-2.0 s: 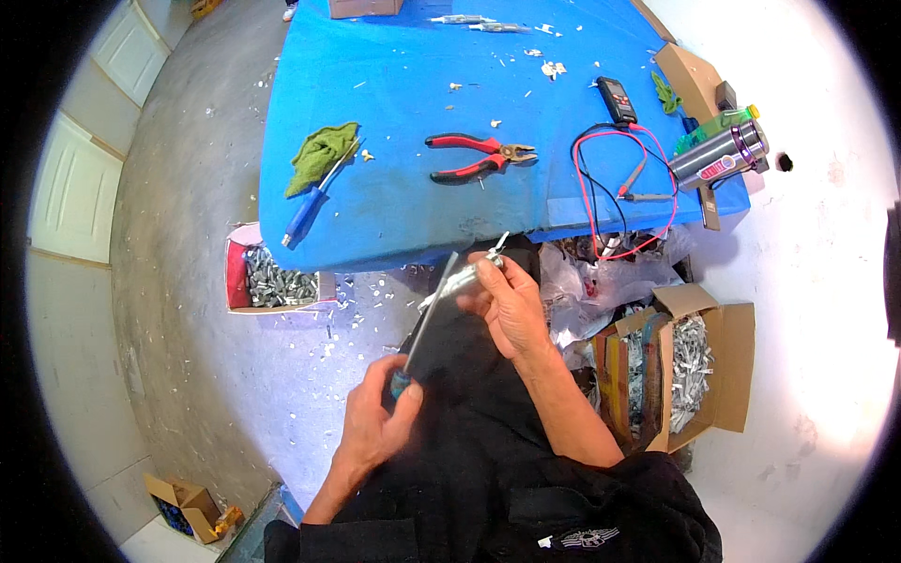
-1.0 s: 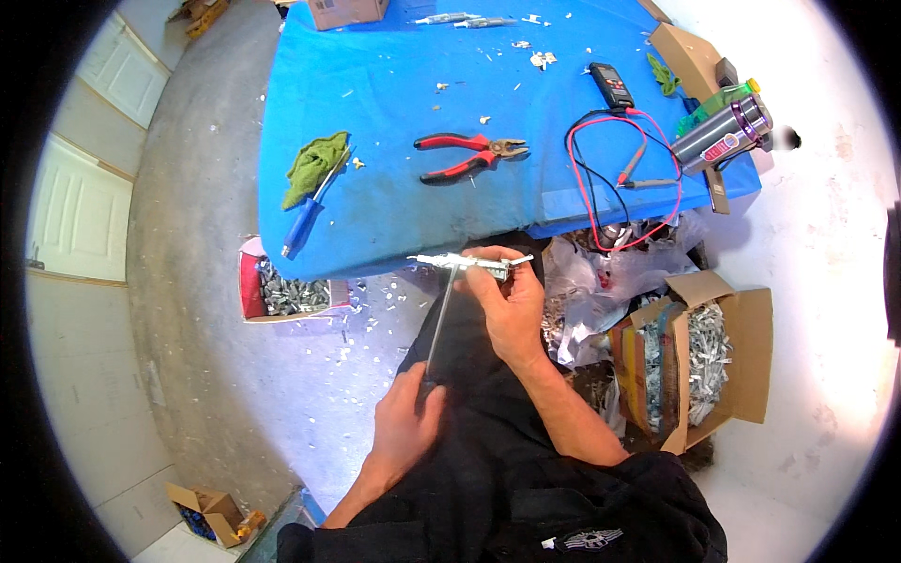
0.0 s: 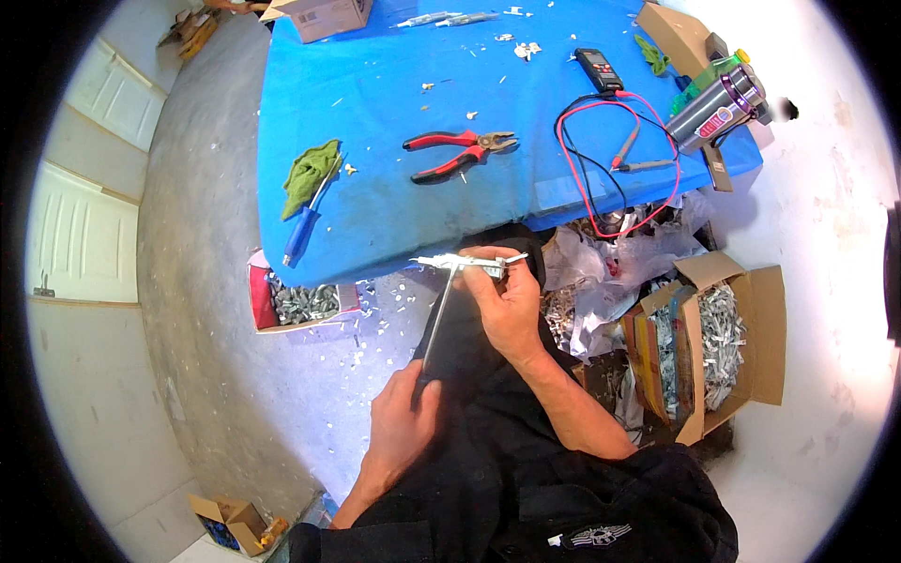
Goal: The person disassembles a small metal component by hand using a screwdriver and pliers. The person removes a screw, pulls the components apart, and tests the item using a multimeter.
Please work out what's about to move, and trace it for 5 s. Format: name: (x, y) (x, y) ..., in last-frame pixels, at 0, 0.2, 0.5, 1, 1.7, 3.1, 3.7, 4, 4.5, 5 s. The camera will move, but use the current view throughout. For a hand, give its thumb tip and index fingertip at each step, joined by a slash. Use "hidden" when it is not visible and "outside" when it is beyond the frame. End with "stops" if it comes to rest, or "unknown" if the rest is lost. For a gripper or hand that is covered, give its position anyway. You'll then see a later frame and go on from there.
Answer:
long screwdriver with teal handle: (432, 339) (433, 338) (436, 340) (434, 337) (441, 344) (436, 334) (426, 346) (440, 327) (424, 344) (404, 345)
left hand: (435, 386)/(424, 362) (434, 385)/(422, 362) (437, 386)/(423, 364) (439, 387)/(428, 364) (442, 393)/(437, 366) (434, 386)/(428, 350) (413, 386)/(416, 357) (438, 382)/(430, 346) (404, 382)/(411, 352) (378, 376)/(398, 359)

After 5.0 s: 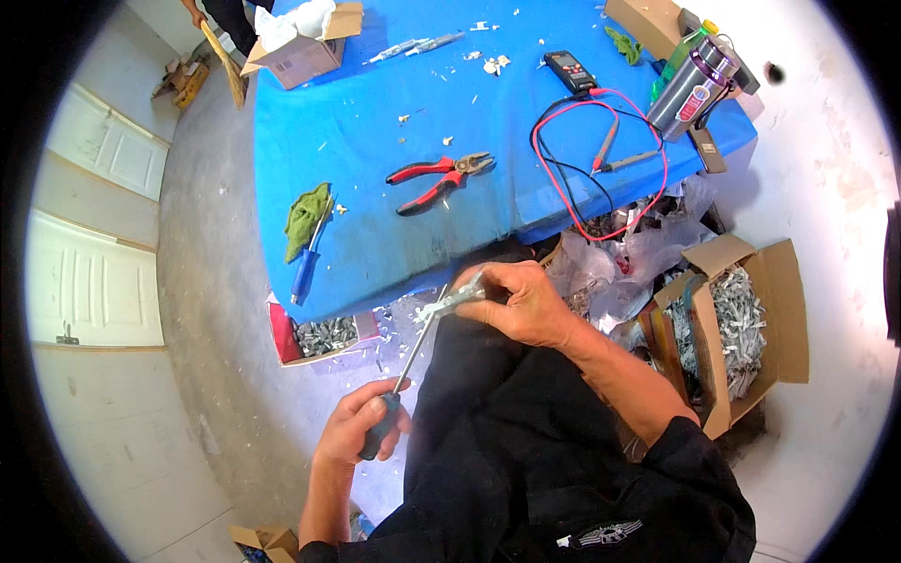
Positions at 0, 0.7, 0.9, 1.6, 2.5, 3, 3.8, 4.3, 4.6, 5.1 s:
long screwdriver with teal handle: (407, 369) (423, 344) (409, 305) (410, 277) (398, 272) (389, 276) (340, 220) (334, 210) stops
silver metal component: (455, 297) (480, 268) (463, 292) (446, 337) (447, 342) (445, 345) (480, 287) (498, 274) (513, 269) (493, 288)
red and black pliers: (443, 176) (443, 176) (443, 176) (443, 176) (443, 176) (443, 176) (443, 176) (443, 176) (432, 176) (472, 306)
left hand: (383, 400)/(404, 382) (420, 400)/(409, 374) (426, 369)/(405, 347) (439, 345)/(420, 327) (428, 332)/(410, 317) (423, 328)/(411, 318) (342, 256)/(327, 242) (421, 212)/(409, 191) (414, 197)/(404, 194) (459, 342)/(450, 350)
right hand: (460, 308)/(460, 287) (481, 273)/(486, 250) (464, 305)/(473, 278) (450, 353)/(447, 328) (439, 358)/(455, 355) (442, 355)/(442, 358) (478, 306)/(474, 298) (495, 294)/(491, 285) (507, 287)/(505, 280) (494, 305)/(479, 287)

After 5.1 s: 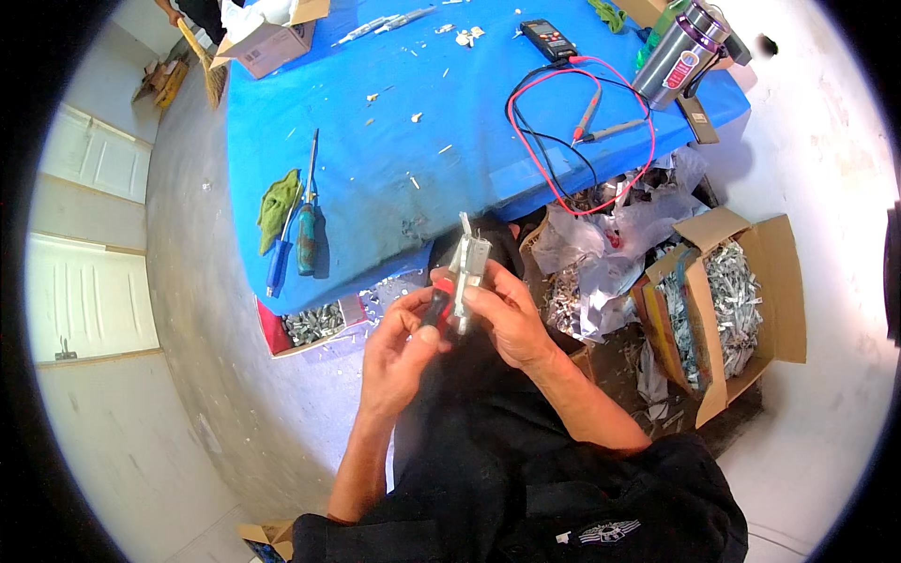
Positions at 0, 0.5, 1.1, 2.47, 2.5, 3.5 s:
silver metal component: (467, 269) (452, 299) (458, 286) (456, 281) (456, 281) (466, 271)
red and black pliers: (443, 290) (419, 331) (427, 331) (428, 332) (427, 332) (432, 316)
left hand: (433, 329)/(426, 337) (438, 367)/(442, 361) (433, 363)/(429, 346) (431, 355)/(419, 338) (430, 355)/(417, 337) (423, 348)/(411, 322)
right hand: (469, 287)/(454, 268) (451, 319)/(443, 303) (455, 319)/(473, 299) (469, 304)/(494, 305) (469, 304)/(495, 306) (483, 299)/(509, 303)

